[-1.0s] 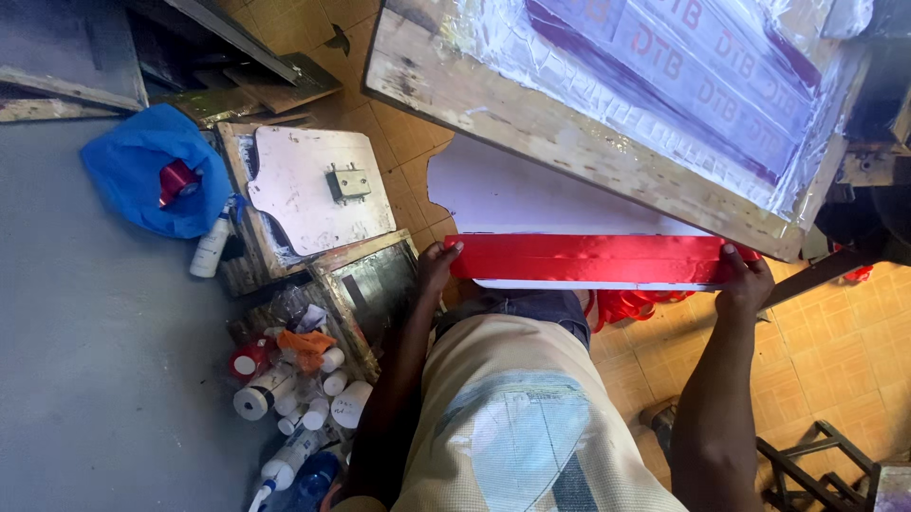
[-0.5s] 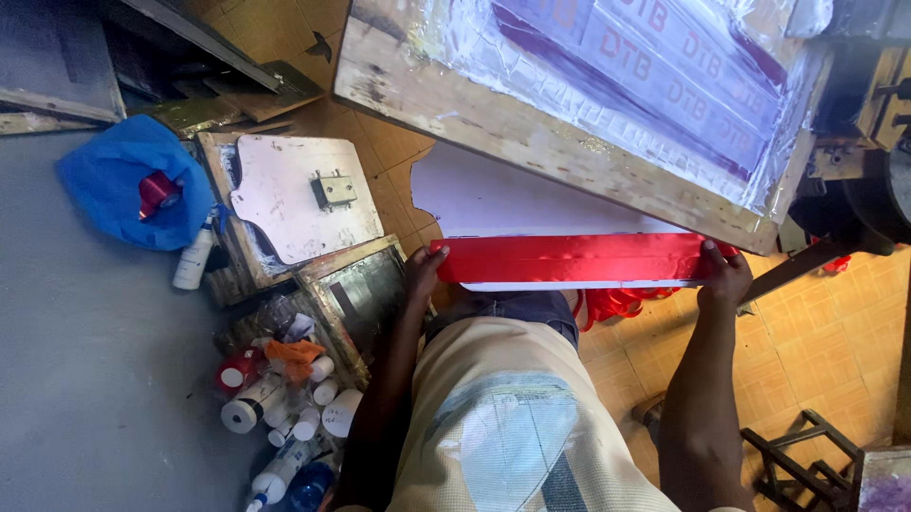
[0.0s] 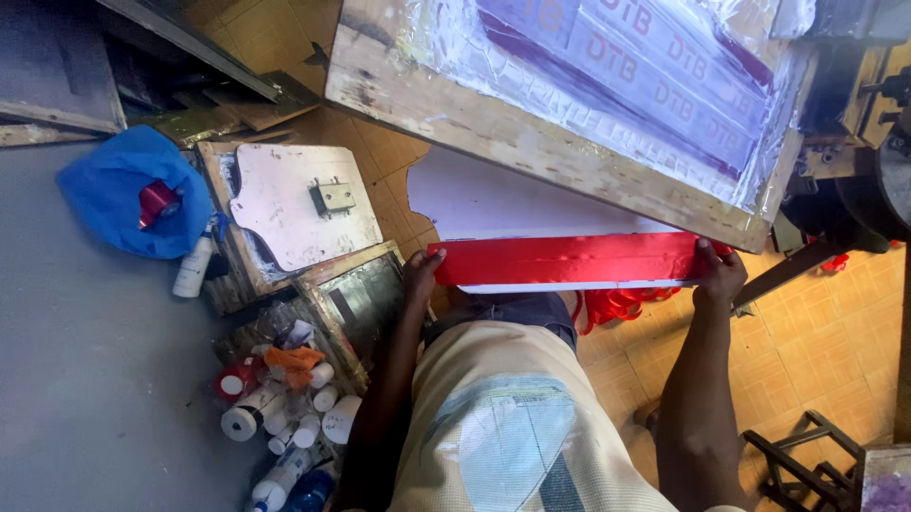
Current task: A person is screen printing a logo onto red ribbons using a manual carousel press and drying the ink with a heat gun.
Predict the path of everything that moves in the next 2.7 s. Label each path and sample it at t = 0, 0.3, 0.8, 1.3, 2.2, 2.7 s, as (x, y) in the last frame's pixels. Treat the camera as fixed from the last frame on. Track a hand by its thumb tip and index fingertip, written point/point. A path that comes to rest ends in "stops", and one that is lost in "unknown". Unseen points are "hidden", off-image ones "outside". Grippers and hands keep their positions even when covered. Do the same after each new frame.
left hand: (442, 250)/(441, 255) (442, 250)/(436, 248) (529, 290)/(520, 246) (519, 273)/(487, 231) (527, 275)/(487, 238) (526, 283)/(487, 247)
right hand: (702, 239)/(706, 244) (702, 241)/(725, 250) (521, 287)/(527, 249) (632, 245)/(687, 227) (619, 270)/(619, 261) (672, 215)/(676, 215)

